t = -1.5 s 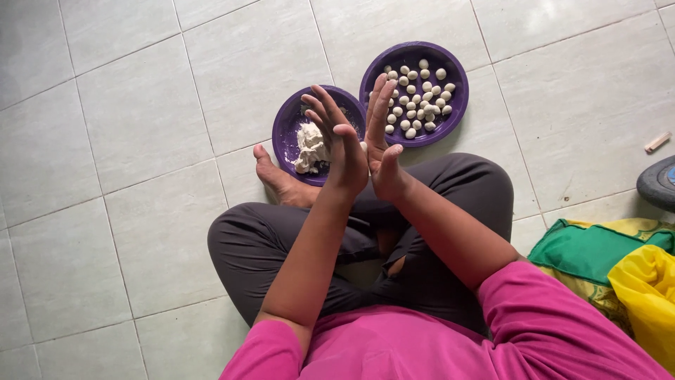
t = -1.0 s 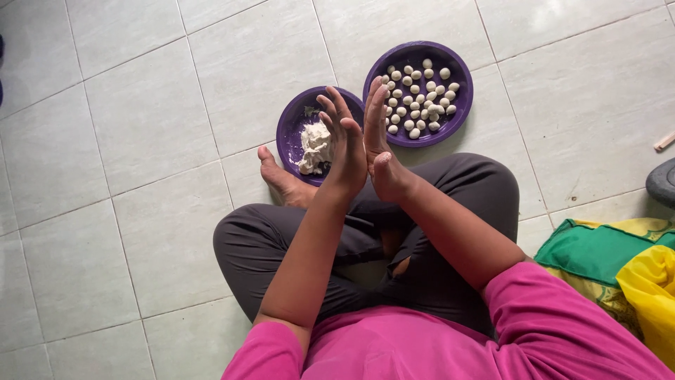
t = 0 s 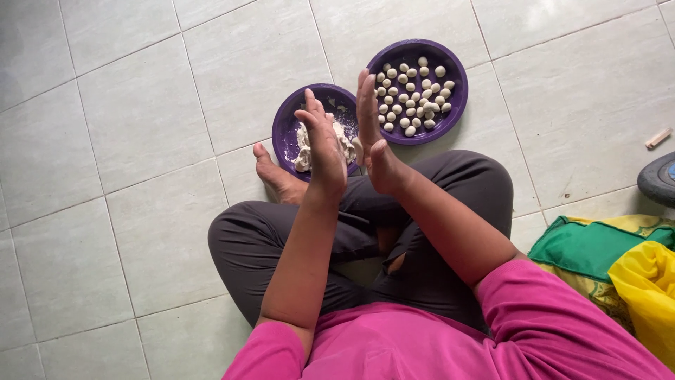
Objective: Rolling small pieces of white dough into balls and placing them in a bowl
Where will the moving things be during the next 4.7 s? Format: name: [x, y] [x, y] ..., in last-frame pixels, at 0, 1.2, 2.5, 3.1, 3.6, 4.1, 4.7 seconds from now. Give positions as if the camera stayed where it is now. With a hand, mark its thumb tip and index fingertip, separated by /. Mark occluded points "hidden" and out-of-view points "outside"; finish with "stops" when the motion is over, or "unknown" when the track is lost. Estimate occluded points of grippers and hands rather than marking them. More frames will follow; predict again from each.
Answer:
small white dough ball: [356, 149] [372, 147] [375, 152] [353, 154] [363, 160] [359, 158] [355, 156]
left hand: [299, 115]/[311, 86] [356, 140]/[367, 114] [372, 151]/[374, 123] [317, 134]/[311, 86] [338, 152]/[338, 106] [327, 126]/[321, 84] [307, 131]/[317, 87]
right hand: [379, 148]/[364, 81] [396, 136]/[379, 70] [390, 136]/[379, 71] [375, 157]/[353, 86] [390, 142]/[368, 76] [378, 147]/[360, 86] [374, 152]/[359, 86]

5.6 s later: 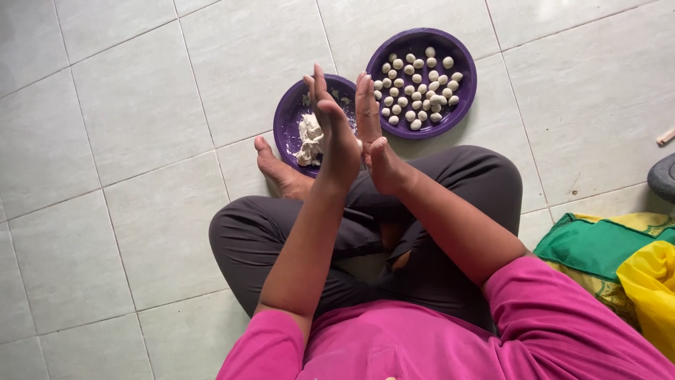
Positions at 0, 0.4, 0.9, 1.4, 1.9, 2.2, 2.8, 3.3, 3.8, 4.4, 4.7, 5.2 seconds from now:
small white dough ball: [360, 145] [361, 147] [363, 147] [365, 147] [360, 150] [358, 152] [353, 155] [355, 152] [366, 156] [375, 166] [366, 164] hidden
left hand: [326, 114]/[319, 68] [324, 110]/[320, 72] [323, 113]/[321, 78] [333, 121]/[331, 73] [331, 102]/[322, 72] [325, 100]/[328, 78] [316, 98]/[331, 78] [286, 114]/[313, 72] [307, 133]/[329, 82] [325, 157]/[342, 114] [302, 131]/[316, 77] [296, 142]/[332, 89]
right hand: [381, 146]/[357, 85] [376, 142]/[360, 82] [377, 146]/[353, 81] [379, 142]/[358, 80] [371, 126]/[349, 84] [375, 140]/[352, 80] [369, 152]/[349, 83] [373, 146]/[361, 81] [390, 135]/[367, 73] [402, 134]/[387, 65] [413, 163]/[382, 82] [420, 158]/[396, 77]

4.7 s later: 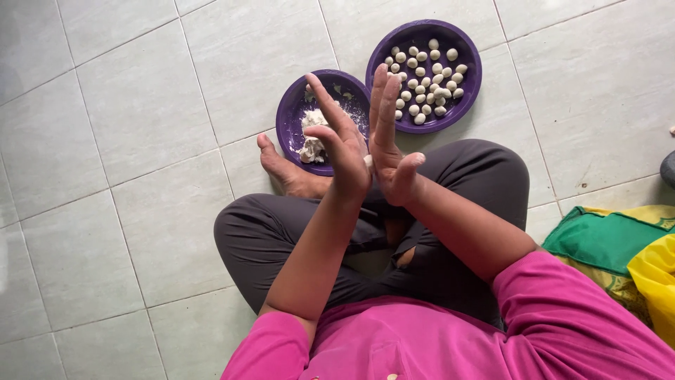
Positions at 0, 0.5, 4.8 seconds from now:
left hand: [303, 130]/[317, 74] [298, 140]/[334, 86] [337, 149]/[350, 96]
right hand: [415, 161]/[383, 79] [422, 155]/[397, 72] [403, 136]/[396, 64]

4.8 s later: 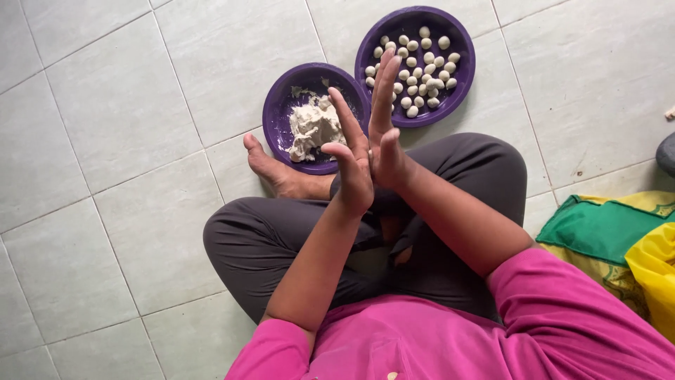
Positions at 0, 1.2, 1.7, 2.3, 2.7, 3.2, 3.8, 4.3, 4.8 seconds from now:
small white dough ball: hidden hidden hidden hidden [356, 161] [368, 158] [360, 154] [366, 164] [371, 174]
left hand: [326, 150]/[338, 91] [302, 146]/[338, 89] [268, 135]/[318, 74] [306, 125]/[335, 74] [297, 123]/[321, 67] [327, 140]/[334, 77] [331, 138]/[333, 84] [329, 146]/[344, 74] [336, 174]/[343, 106]
right hand: [396, 137]/[386, 57] [396, 151]/[387, 67] [384, 170]/[375, 89] [373, 158]/[367, 90] [385, 155]/[379, 81] [419, 128]/[396, 53] [405, 115]/[385, 60] [397, 127]/[376, 71] [402, 123]/[378, 81]

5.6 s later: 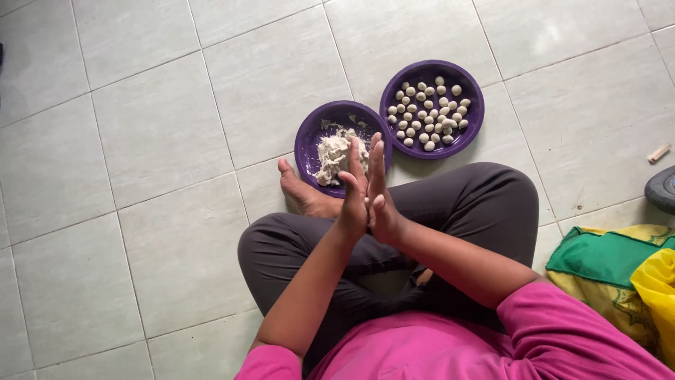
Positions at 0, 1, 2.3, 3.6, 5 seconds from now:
left hand: [344, 171]/[353, 144] [285, 236]/[341, 193] [312, 192]/[356, 140] [334, 199]/[357, 146] [332, 195]/[354, 150]
right hand: [384, 198]/[379, 140] [326, 314]/[320, 243] [369, 214]/[370, 151] [378, 194]/[383, 136] [358, 204]/[368, 147]

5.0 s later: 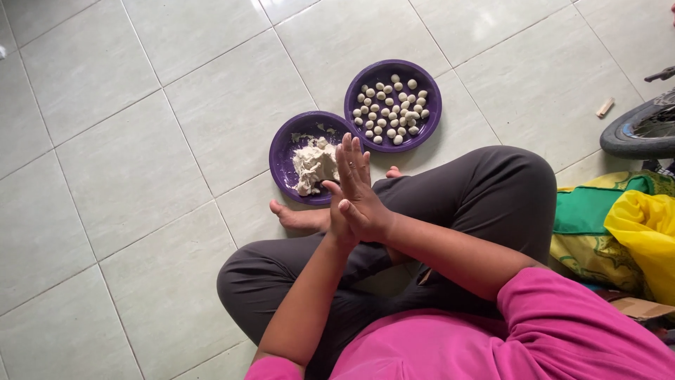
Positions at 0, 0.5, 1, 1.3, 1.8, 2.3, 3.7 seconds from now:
left hand: [315, 201]/[328, 154] [326, 195]/[339, 149] [288, 177]/[332, 137] [310, 182]/[346, 147] [311, 162]/[341, 157] [305, 159]/[324, 139] [317, 118]/[331, 113]
right hand: [340, 202]/[339, 147] [338, 196]/[337, 141] [322, 224]/[316, 164] [337, 180]/[340, 127] [338, 139]/[342, 115] [338, 155]/[336, 129] [358, 117]/[357, 106]

